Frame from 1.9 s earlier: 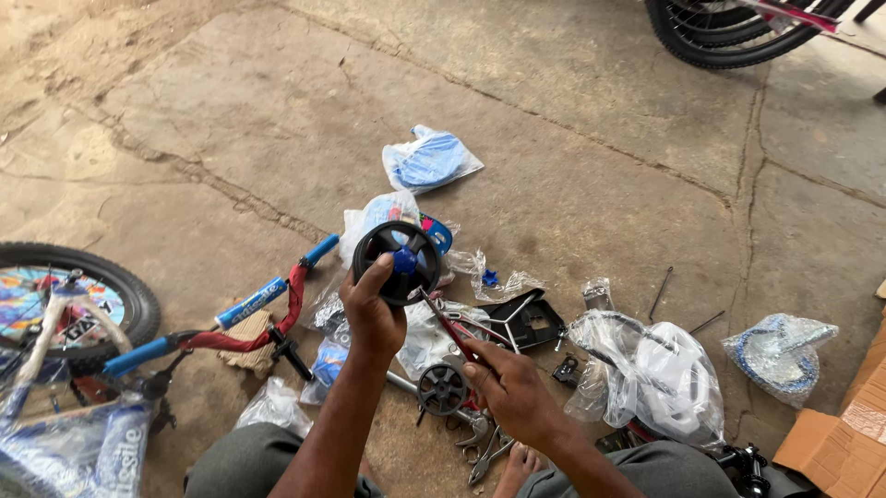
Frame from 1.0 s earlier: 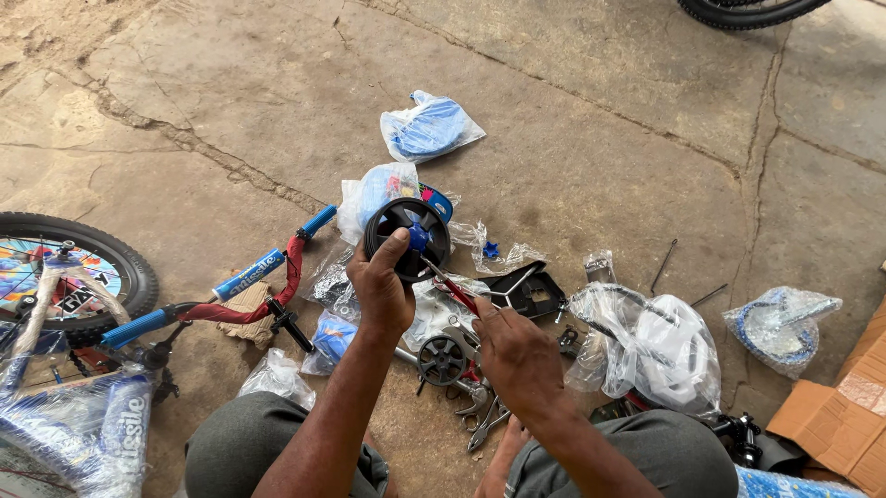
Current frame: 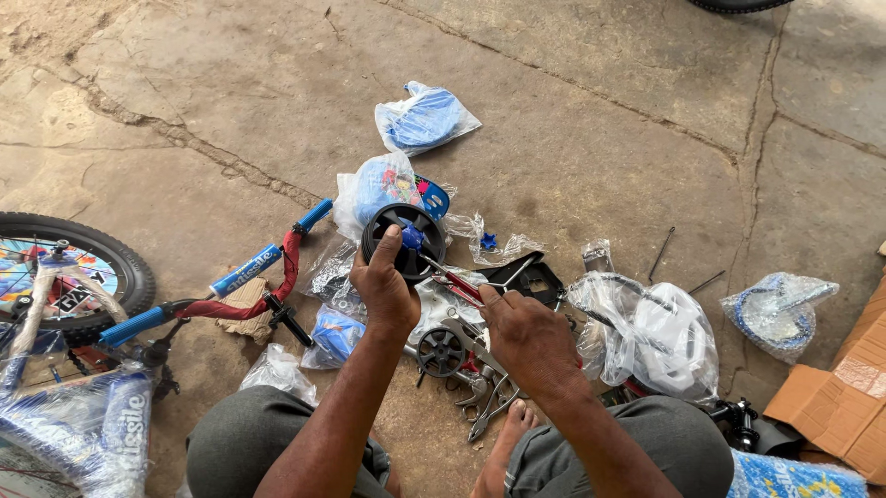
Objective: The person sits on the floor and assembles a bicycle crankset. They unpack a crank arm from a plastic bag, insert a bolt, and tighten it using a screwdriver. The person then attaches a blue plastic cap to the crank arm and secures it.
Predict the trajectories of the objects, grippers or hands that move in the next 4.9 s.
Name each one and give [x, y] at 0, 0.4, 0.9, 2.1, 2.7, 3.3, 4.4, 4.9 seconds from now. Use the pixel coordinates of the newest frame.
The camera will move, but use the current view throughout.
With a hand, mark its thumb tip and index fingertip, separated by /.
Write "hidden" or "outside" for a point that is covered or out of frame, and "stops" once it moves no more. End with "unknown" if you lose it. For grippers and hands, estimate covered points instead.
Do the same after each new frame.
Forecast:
black plastic training wheel: [403, 242] [405, 243] [398, 242] [454, 277] [437, 322] [424, 356] [400, 344] [400, 344]
blue star-shaped hub cap: [411, 238] [415, 239] [407, 239] [476, 287] [514, 334] [504, 352] stops
red-handled screwdriver: [464, 286] [467, 289] [455, 289] [494, 287] [487, 299] [481, 307] [460, 302] [465, 275]
clear plastic bag with red print: [332, 274] [332, 274] [332, 274] [332, 274] [332, 274] [332, 274] [354, 253] [409, 236]
left hand: [393, 232]/[389, 222] [398, 232]/[395, 225] [386, 234]/[384, 222] [456, 264]/[455, 263] [429, 338]/[426, 327] [432, 348]/[426, 328] [329, 260]/[322, 262] [374, 225]/[369, 219]
right hand: [483, 316]/[487, 286] [487, 319]/[490, 291] [473, 317]/[477, 291] [473, 305]/[482, 281] [518, 326]/[515, 323] [477, 320]/[487, 316] [450, 309]/[456, 308] [458, 285]/[464, 295]

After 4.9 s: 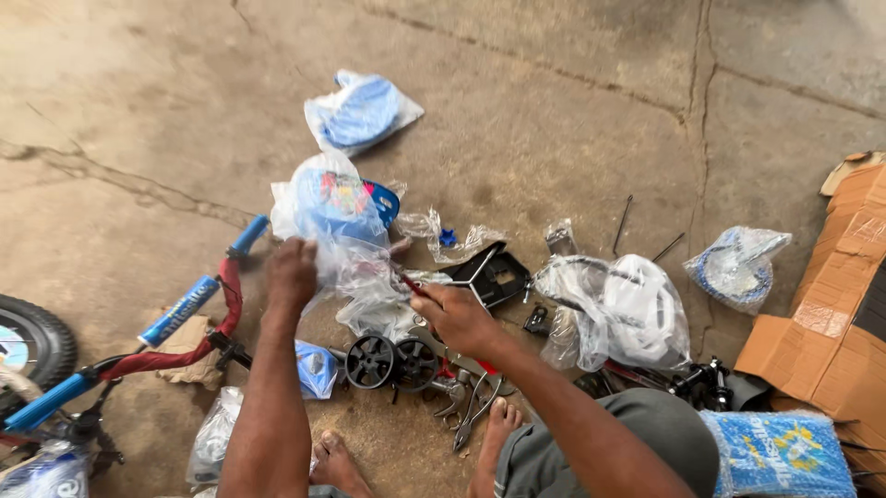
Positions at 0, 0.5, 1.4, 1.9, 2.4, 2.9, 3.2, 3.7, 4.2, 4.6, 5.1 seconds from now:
red-handled screwdriver: [421, 292] [465, 356] [476, 345] [493, 342] [508, 340] [521, 338] stops
clear plastic bag with red print: [346, 266] [398, 337] [427, 388] [492, 347] [435, 330] [415, 346] [409, 361] [414, 401] [366, 362] [385, 381] [404, 403]
left hand: [314, 246]/[308, 240] [373, 289]/[357, 308] [411, 313]/[404, 310] [470, 325]/[466, 323] [413, 288]/[412, 290] [390, 291]/[389, 298] [390, 293]/[392, 296] [400, 306]/[386, 327] [277, 254]/[298, 263] [318, 250]/[333, 262] [417, 316]/[413, 334]
right hand: [415, 304]/[423, 311] [465, 370]/[472, 361] [431, 336]/[447, 333] [478, 290]/[484, 291] [493, 314]/[495, 296] [382, 372]/[392, 323] [389, 356]/[393, 328] [390, 375]/[388, 358] [356, 423]/[363, 429] [386, 445]/[393, 437] [372, 402]/[366, 395]

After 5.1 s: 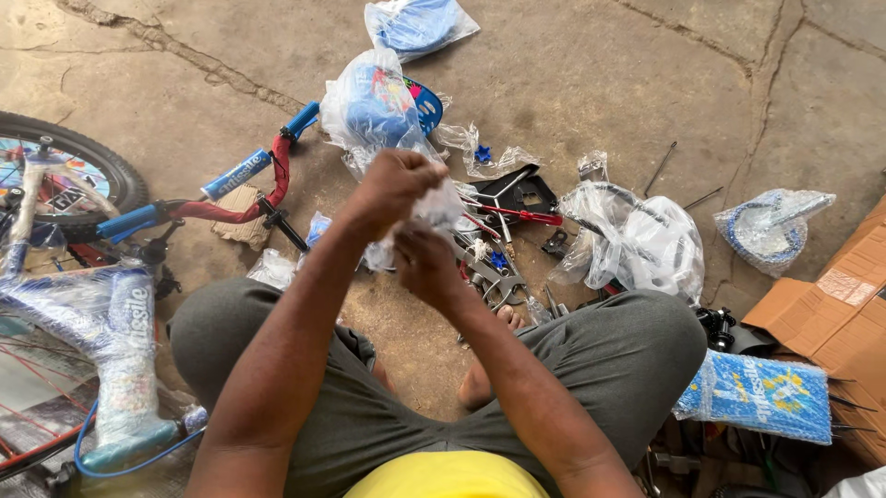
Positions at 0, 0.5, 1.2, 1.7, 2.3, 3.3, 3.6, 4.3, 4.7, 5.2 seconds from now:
clear plastic bag with red print: [426, 214] [465, 239] [483, 208] [471, 178] [425, 193] [419, 181] [438, 166] [480, 149] [493, 152] [477, 143]
bent black metal bracket: hidden hidden hidden [464, 209] [504, 226] [464, 254] [470, 236] [480, 223] [481, 217] [492, 204]
bent black metal bracket: hidden hidden hidden [465, 209] [504, 226] [459, 256] [465, 238] [476, 225] [477, 220] [487, 206]
left hand: [447, 168]/[441, 186] [484, 202]/[480, 218] [453, 162]/[464, 161] [400, 124]/[423, 135] [400, 128]/[416, 138] [347, 99]/[351, 104] [412, 139]/[404, 125] [475, 213]/[456, 208] [450, 177]/[463, 180] [461, 193]/[460, 188]
right hand: [396, 249]/[392, 242] [403, 236]/[403, 217] [515, 170]/[469, 158] [520, 171]/[512, 166] [522, 173]/[521, 180] [509, 200]/[452, 197] [461, 200]/[460, 188] [470, 183]/[477, 176] [468, 184]/[476, 177] [482, 183]/[495, 173]

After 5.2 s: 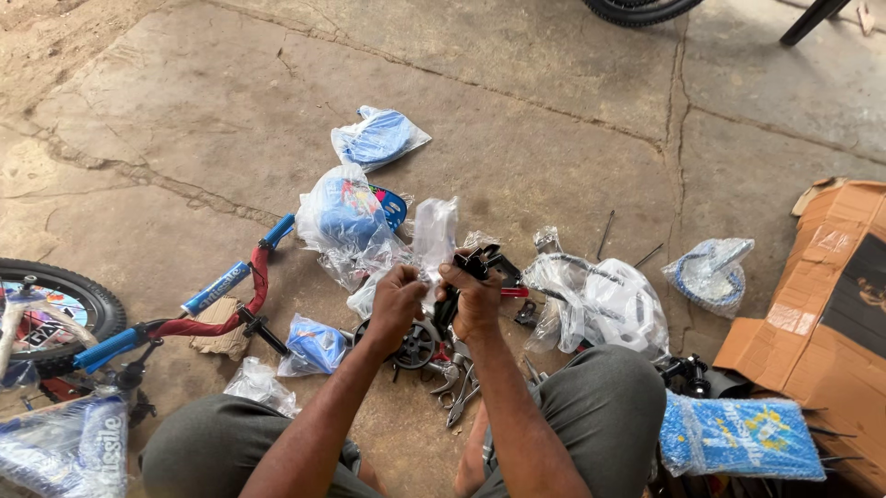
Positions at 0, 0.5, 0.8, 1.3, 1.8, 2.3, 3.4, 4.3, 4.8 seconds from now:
black plastic training wheel: [413, 346] [413, 346] [413, 346] [413, 346] [405, 333] [421, 313] hidden hidden hidden
clear plastic bag with red print: [435, 238] [454, 233] [456, 235] [588, 222] [582, 228] stops
bent black metal bracket: [454, 288] [459, 289] [453, 291] [550, 272] hidden hidden [405, 406] stops
bent black metal bracket: [450, 290] [455, 292] [449, 294] [550, 272] hidden hidden [381, 420] stops
small clear packet of bolts: hidden hidden hidden hidden hidden hidden [407, 309] [415, 276] [414, 275]
left hand: [428, 281]/[426, 276] [438, 289]/[439, 266] [418, 281]/[418, 266] [361, 246]/[365, 242] [357, 230]/[358, 230] [344, 230]/[347, 230] [399, 321]/[395, 322] [411, 275]/[403, 278] [415, 286]/[401, 289]
right hand: [444, 270]/[455, 260] [451, 261]/[457, 260] [448, 269]/[457, 260] [566, 247]/[570, 252] [382, 338]/[390, 334] [384, 348]/[397, 329] [414, 297]/[408, 295] [428, 286]/[427, 275] [423, 287]/[422, 282]

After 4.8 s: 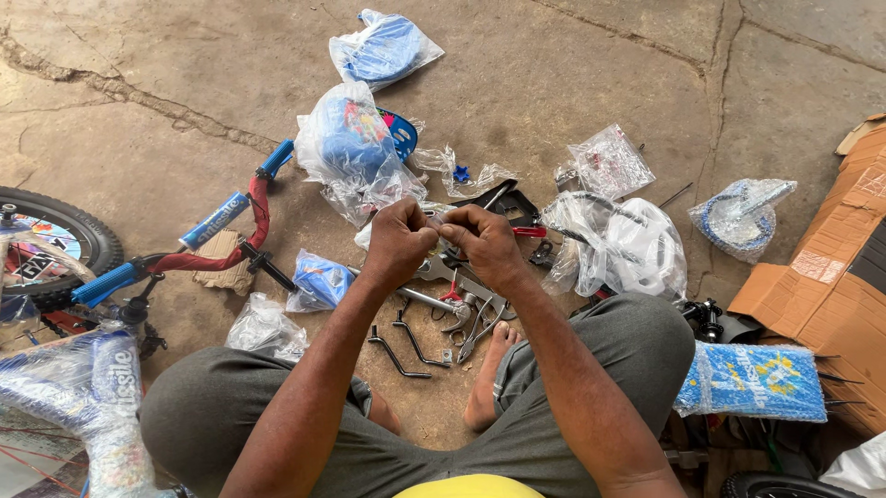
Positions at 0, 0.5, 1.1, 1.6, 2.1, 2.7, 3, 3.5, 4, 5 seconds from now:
bent black metal bracket: [417, 344] [417, 344] [417, 344] [417, 344] [417, 344] [417, 344] [417, 344] [417, 344] [413, 341] [367, 198]
small clear packet of bolts: [433, 216] [458, 223] [465, 232] [464, 230] [464, 228] [441, 236] [433, 278] [397, 330] stops
left hand: [435, 229]/[420, 232] [449, 227]/[442, 210] [454, 236]/[434, 242] [461, 252]/[446, 257] [438, 242]/[435, 245] [416, 223]/[413, 210] [415, 216]/[402, 211] [407, 192]/[395, 194] [403, 184]/[394, 184] [382, 188]/[373, 190]
right hand: [444, 229]/[442, 223] [481, 197]/[467, 224] [476, 216]/[463, 222] [481, 212]/[468, 221] [472, 216]/[447, 219] [441, 225]/[437, 225] [432, 256]/[428, 262] [408, 314]/[406, 307] [402, 313]/[413, 317] [378, 248]/[393, 245]

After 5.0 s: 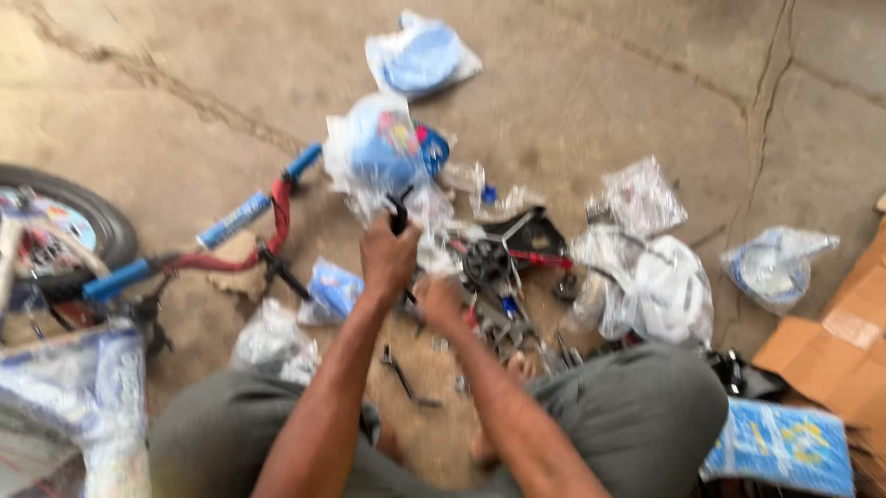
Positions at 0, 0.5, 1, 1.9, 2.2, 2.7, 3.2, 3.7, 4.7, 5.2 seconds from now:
black plastic training wheel: [418, 293] [418, 293] [550, 193] [498, 245] [489, 231] [491, 227] [502, 238] [510, 253] [524, 270] [511, 257]
bent black metal bracket: [399, 221] [403, 223] [433, 204] [431, 302] [431, 332] [441, 333] [447, 339] [460, 352] [473, 345] [479, 342]
left hand: [420, 217]/[408, 216] [422, 218]/[413, 214] [462, 225]/[444, 226] [482, 288]/[478, 260] [481, 284]/[486, 284] [496, 274]/[503, 278] [498, 288]/[509, 291] [514, 294]/[521, 297] [548, 323]/[527, 283] [483, 245]/[516, 277]
right hand: [404, 272]/[419, 269] [419, 297]/[419, 281] [585, 205]/[565, 185] [502, 299]/[506, 278] [562, 254]/[541, 227] [603, 241]/[572, 243] [575, 262]/[570, 266] [560, 252]/[555, 220] [564, 240]/[563, 220] [552, 227]/[542, 228]

